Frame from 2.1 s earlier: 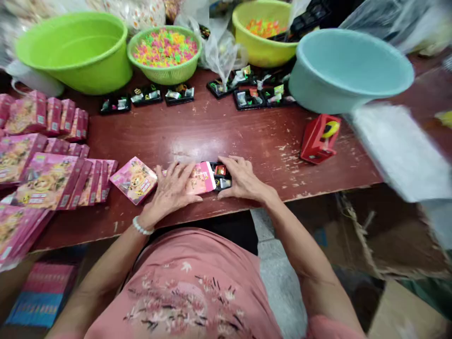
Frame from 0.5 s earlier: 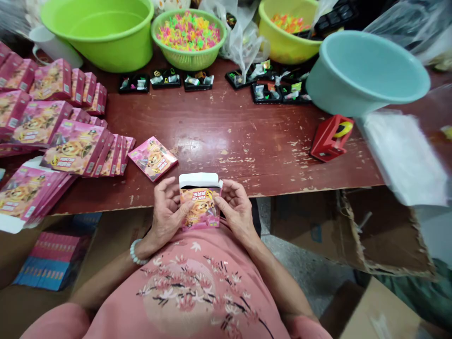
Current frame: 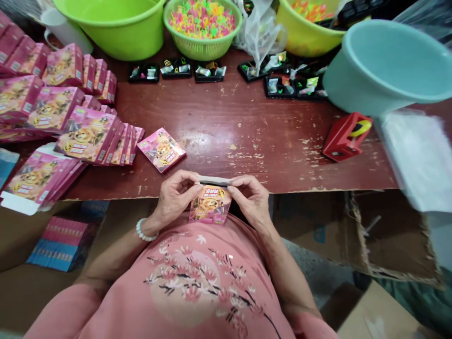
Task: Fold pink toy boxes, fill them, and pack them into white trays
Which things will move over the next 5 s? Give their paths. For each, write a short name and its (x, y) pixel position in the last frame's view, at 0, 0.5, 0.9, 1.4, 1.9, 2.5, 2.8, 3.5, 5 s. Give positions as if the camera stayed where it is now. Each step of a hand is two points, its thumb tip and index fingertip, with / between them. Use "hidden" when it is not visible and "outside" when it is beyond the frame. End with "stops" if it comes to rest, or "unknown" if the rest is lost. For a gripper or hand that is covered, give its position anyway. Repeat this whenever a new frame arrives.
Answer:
pink toy box: (210, 202) (211, 204) (212, 203) (220, 176) (222, 161) (222, 160) (223, 158) (226, 155) (213, 151)
left hand: (201, 185)/(197, 181) (205, 187)/(205, 183) (207, 182)/(203, 187) (211, 173)/(211, 169) (210, 160)/(211, 154) (210, 160)/(214, 155) (211, 157)/(215, 155) (209, 161)/(225, 150) (154, 170)/(161, 160)
right hand: (228, 186)/(232, 184) (225, 188)/(228, 189) (226, 187)/(229, 191) (291, 163)/(290, 167) unknown

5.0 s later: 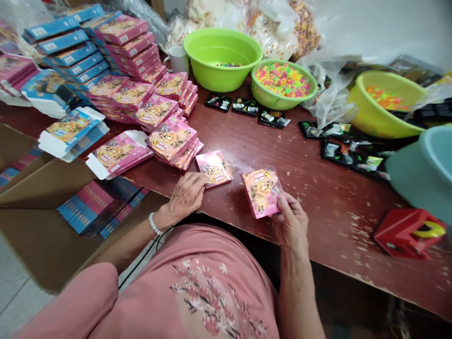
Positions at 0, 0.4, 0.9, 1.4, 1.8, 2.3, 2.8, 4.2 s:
pink toy box: (263, 192) (253, 186) (261, 174) (275, 186) (280, 192) (265, 202) (255, 189) (223, 138)
pink toy box: (214, 169) (227, 167) (237, 175) (244, 178) (228, 179) (232, 179) (242, 161) (218, 145)
left hand: (203, 186)/(212, 180) (226, 190)/(236, 185) (218, 181)/(227, 181) (241, 182)/(255, 168) (241, 175)/(233, 158) (230, 161)/(221, 162) (227, 162)/(228, 148) (217, 168)/(218, 142)
right hand: (278, 197)/(280, 194) (270, 188)/(270, 185) (277, 180)/(277, 177) (291, 193)/(292, 190) (299, 199)/(300, 196) (288, 194)/(289, 191) (275, 176)/(276, 175) (226, 156)/(224, 133)

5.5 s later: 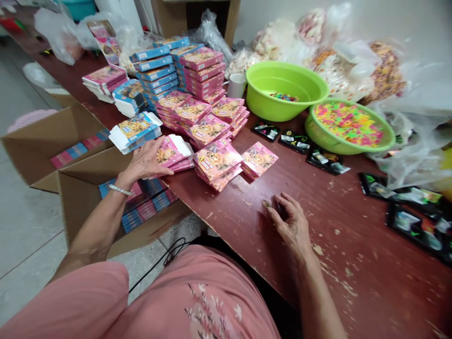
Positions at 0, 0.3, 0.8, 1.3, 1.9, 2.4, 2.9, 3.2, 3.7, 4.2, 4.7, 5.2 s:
pink toy box: (167, 153) (155, 149) (160, 151) (206, 184) (274, 241) (286, 295) (295, 282) (300, 269) (318, 298) (326, 306) (309, 281) (285, 291)
left hand: (174, 171)/(162, 136) (171, 170)/(149, 125) (171, 166)/(157, 129) (212, 202)/(203, 158) (274, 262)/(298, 238) (283, 330)/(301, 311) (296, 310)/(296, 285) (294, 281)/(284, 264) (296, 287)/(281, 274) (310, 317)/(322, 302) (295, 273)/(279, 271) (273, 277)/(274, 236)
right hand: (269, 206)/(273, 196) (263, 209)/(265, 195) (257, 214)/(259, 201) (233, 237)/(249, 207) (282, 244)/(286, 242) (305, 286)/(302, 289) (298, 281)/(296, 284) (303, 273)/(304, 279) (311, 313)/(294, 293) (312, 314)/(293, 301) (325, 294)/(300, 277) (305, 298)/(314, 274)

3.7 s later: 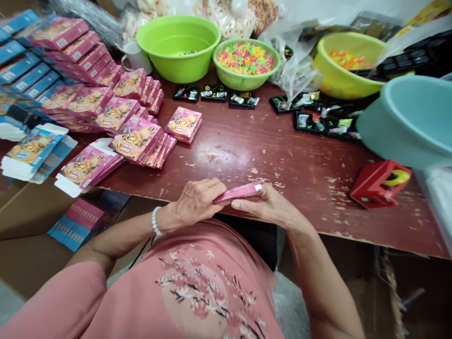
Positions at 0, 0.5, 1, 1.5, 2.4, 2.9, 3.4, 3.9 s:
pink toy box: (237, 194) (238, 195) (229, 187) (226, 206) (226, 223) (229, 222) stops
left hand: (229, 198)/(222, 197) (232, 208)/(243, 196) (220, 188)/(216, 195) (218, 202)/(214, 174) (224, 204)/(223, 201) (226, 207)/(227, 206) (229, 205)/(227, 204) (229, 204)/(226, 203)
right hand: (231, 206)/(224, 201) (232, 206)/(225, 207) (245, 190)/(234, 191) (242, 202)/(248, 184) (241, 207)/(243, 210) (248, 210)/(244, 210) unknown

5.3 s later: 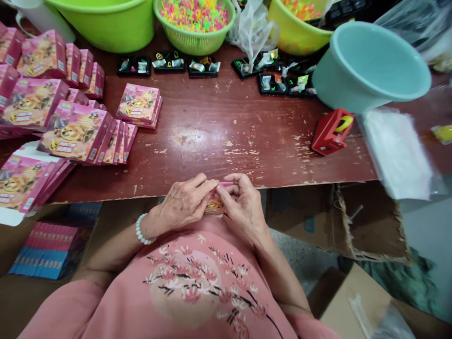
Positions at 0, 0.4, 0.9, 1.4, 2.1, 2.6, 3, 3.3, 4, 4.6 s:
pink toy box: (215, 200) (210, 196) (189, 154) (197, 154) (201, 159) (188, 149) (195, 147) (198, 153) (199, 154) (201, 160)
black tray of small toys: (273, 85) (273, 85) (273, 85) (275, 84) (248, 130) (236, 133) (222, 143) (222, 150) (218, 153) hidden
left hand: (207, 192)/(219, 184) (209, 182)/(216, 179) (163, 161)/(174, 157) (199, 172)/(190, 134) (198, 173)/(195, 141) (192, 169)/(184, 134) (193, 167)/(188, 132) (194, 172)/(196, 136) (197, 170)/(201, 147) (197, 170)/(206, 147)
right hand: (217, 187)/(223, 180) (217, 189)/(222, 171) (277, 104)/(276, 101) (273, 100)/(273, 94) (232, 159)/(217, 155) (237, 149)/(235, 118) (219, 165)/(216, 127) (217, 173)/(214, 134) (216, 158)/(213, 158) (210, 163)/(204, 163)

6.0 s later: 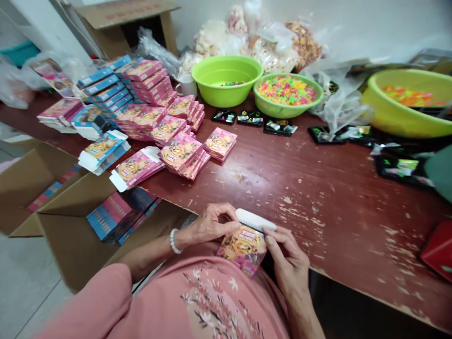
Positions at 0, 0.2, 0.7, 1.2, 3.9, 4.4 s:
pink toy box: (244, 246) (243, 245) (244, 248) (244, 248) (271, 196) (263, 196)
left hand: (239, 225)/(234, 225) (241, 224)/(238, 217) (246, 226)/(243, 223) (246, 224)/(239, 227) (262, 191)/(268, 189) (261, 195)/(269, 194)
right hand: (266, 236)/(262, 234) (269, 235)/(274, 225) (261, 233)/(264, 237) (263, 232)/(264, 240) (323, 211)/(323, 208) (272, 194)/(269, 189)

